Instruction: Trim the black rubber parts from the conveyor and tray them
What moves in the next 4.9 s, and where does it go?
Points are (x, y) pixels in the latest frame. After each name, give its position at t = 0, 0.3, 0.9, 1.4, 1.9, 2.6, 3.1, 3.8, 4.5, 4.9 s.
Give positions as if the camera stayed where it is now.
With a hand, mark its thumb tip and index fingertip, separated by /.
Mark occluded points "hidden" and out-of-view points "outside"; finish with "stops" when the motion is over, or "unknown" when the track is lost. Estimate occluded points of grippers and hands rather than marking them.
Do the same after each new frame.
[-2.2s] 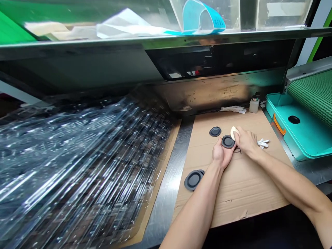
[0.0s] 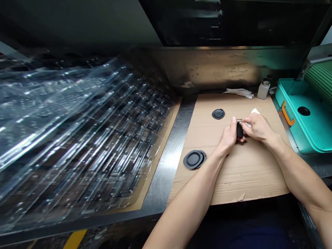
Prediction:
round black rubber cap: (239, 131) (240, 132) (240, 131) (241, 133) (242, 133) (242, 133) (234, 128) (240, 131) (234, 128) (231, 125)
small white wiping cloth: (246, 125) (248, 126) (257, 97) (269, 79) hidden hidden (237, 108) (242, 123) (248, 120) (250, 114)
left hand: (236, 114)/(246, 133) (236, 115)/(246, 134) (236, 115)/(245, 126) (240, 117)/(246, 128) (242, 118)/(247, 128) (241, 118)/(247, 129) (223, 115)/(241, 123) (234, 115)/(245, 133) (226, 115)/(242, 125) (222, 118)/(239, 121)
right hand: (242, 123)/(242, 128) (243, 124)/(245, 129) (256, 96)/(254, 99) (270, 79)/(270, 80) (271, 79)/(269, 80) (271, 80)/(270, 81) (240, 106)/(241, 109) (242, 124)/(242, 127) (245, 118)/(243, 121) (249, 112)/(248, 113)

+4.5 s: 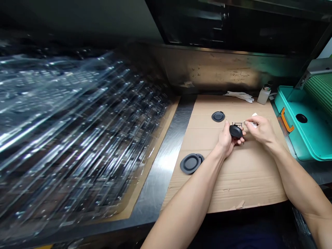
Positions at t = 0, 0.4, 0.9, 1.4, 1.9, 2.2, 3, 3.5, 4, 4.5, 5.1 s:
round black rubber cap: (236, 131) (231, 128) (237, 130) (238, 130) (237, 130) (232, 126) (230, 124) (234, 126) (234, 126) (237, 128) (237, 128)
cream half-round sponge: (255, 116) (255, 116) (255, 116) (255, 116) (255, 116) (255, 116) (233, 127) (243, 123) (238, 135) (241, 122) (261, 118)
small white wiping cloth: (253, 125) (256, 119) (243, 130) (244, 128) (242, 130) (252, 136) (263, 144) stops
left hand: (228, 118)/(244, 129) (223, 121)/(240, 125) (230, 116)/(243, 130) (228, 117)/(240, 129) (228, 118)/(239, 126) (221, 117)/(236, 120) (225, 119)/(236, 118) (226, 119)/(235, 118) (227, 120)/(236, 120) (230, 123)/(240, 121) (230, 122)/(238, 120)
right hand: (247, 122)/(244, 125) (251, 116)/(250, 117) (243, 130)/(239, 132) (240, 128)/(236, 130) (238, 131)/(233, 132) (246, 139)/(246, 142) (235, 135)/(231, 132) (241, 130)/(242, 116) (237, 131)/(233, 129) (239, 126)/(240, 122) (261, 116)/(262, 114)

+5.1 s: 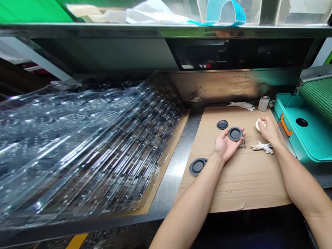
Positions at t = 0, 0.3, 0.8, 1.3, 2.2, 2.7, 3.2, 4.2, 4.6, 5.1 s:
round black rubber cap: (235, 134) (241, 135) (241, 137) (195, 155) hidden hidden (198, 165) stops
round black rubber cap: hidden hidden hidden hidden outside outside (278, 125) (236, 135) stops
small white wiping cloth: (263, 147) (263, 147) (263, 147) (263, 147) (263, 147) (263, 147) (263, 147) (255, 129) (250, 129) (255, 128)
left hand: (230, 129)/(238, 127) (254, 142)/(235, 121) (249, 137)/(241, 127) (202, 152)/(197, 146) (283, 128)/(282, 124) outside (267, 122)/(270, 119) (231, 125)/(245, 128) (233, 133)/(242, 130) (234, 129)/(245, 127)
right hand: (260, 122)/(261, 121) (258, 124)/(258, 122) (257, 124)/(258, 121) (257, 124)/(258, 122) (256, 127)/(255, 125) unknown

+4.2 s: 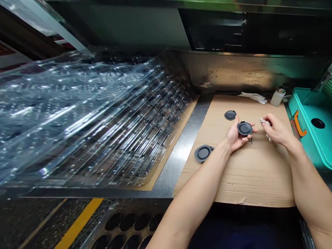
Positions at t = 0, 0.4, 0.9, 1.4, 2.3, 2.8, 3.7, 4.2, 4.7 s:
round black rubber cap: (245, 129) (242, 129) (242, 128) (244, 128) (248, 128) (249, 127) (248, 131) (250, 132) (250, 135)
small white wiping cloth: (266, 125) (261, 124) (267, 124) (257, 127) (253, 131) (254, 131) (255, 129) (268, 118) (258, 130)
left hand: (240, 117)/(254, 123) (241, 126)/(251, 125) (242, 122)/(255, 122) (241, 117)/(253, 120) (247, 118)/(256, 121) (246, 121)/(257, 123) (243, 121)/(253, 127) (242, 119)/(256, 129) (246, 119)/(254, 131)
right hand: (262, 123)/(263, 124) (256, 122)/(256, 125) (258, 120)/(260, 119) (251, 126)/(250, 127) (251, 127)/(247, 128) (251, 128)/(246, 129) (250, 129)/(248, 129) (260, 119)/(260, 116) (253, 128)/(252, 130)

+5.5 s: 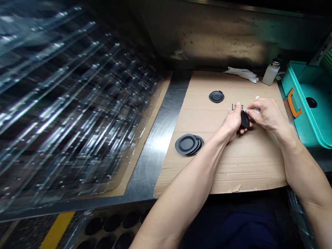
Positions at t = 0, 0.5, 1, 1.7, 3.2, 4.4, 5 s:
round black rubber cap: (245, 120) (245, 121) (246, 122) (236, 113) (239, 109) stops
cream half-round sponge: (258, 99) (258, 99) (258, 99) (260, 103) (255, 100) (258, 106) (258, 108)
small white wiping cloth: (255, 112) (253, 113) (255, 114) (266, 120) (266, 120) (266, 120) (267, 116)
left hand: (239, 100)/(251, 116) (240, 101)/(251, 117) (242, 102)/(251, 118) (228, 105)/(244, 108) (231, 103)/(240, 100) (227, 102)/(241, 102) (229, 101)/(240, 99)
right hand: (248, 111)/(246, 114) (248, 111)/(248, 115) (250, 113)/(248, 117) (261, 102)/(264, 100) (250, 104)/(254, 96) (258, 100)/(265, 100) (259, 105)/(263, 109)

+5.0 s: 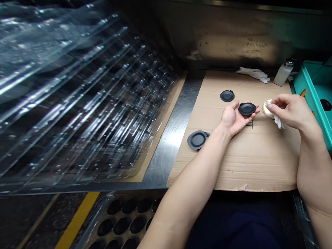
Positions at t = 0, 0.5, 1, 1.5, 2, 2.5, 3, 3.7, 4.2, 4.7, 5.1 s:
round black rubber cap: (247, 109) (250, 111) (249, 109) (254, 115) (253, 116) (254, 116) (252, 116) (247, 106) (244, 108) (246, 110) (246, 111)
cream half-round sponge: (268, 109) (268, 109) (268, 109) (268, 109) (268, 109) (268, 109) (268, 109) (245, 109) (249, 110) (254, 111) (249, 119)
small white wiping cloth: (276, 118) (280, 105) (274, 100) (268, 107) (266, 110) (265, 111) (267, 111) (288, 95) stops
left hand: (238, 101)/(249, 100) (247, 101)/(253, 100) (244, 93)/(256, 99) (252, 96)/(262, 110) (254, 94)/(259, 114) (256, 97)/(260, 112) (249, 97)/(260, 109) (238, 100)/(248, 97) (239, 101)/(247, 101) (241, 102)/(250, 104) (240, 102)/(250, 104)
right hand: (269, 106)/(272, 110) (273, 94)/(279, 95) (263, 82)/(263, 90) (260, 104)/(258, 105) (257, 107)/(257, 109) (257, 108)/(257, 113) (263, 108)/(260, 111) (247, 114)/(245, 109) (253, 119)/(248, 115) (258, 121)/(253, 123) (256, 124)/(253, 126)

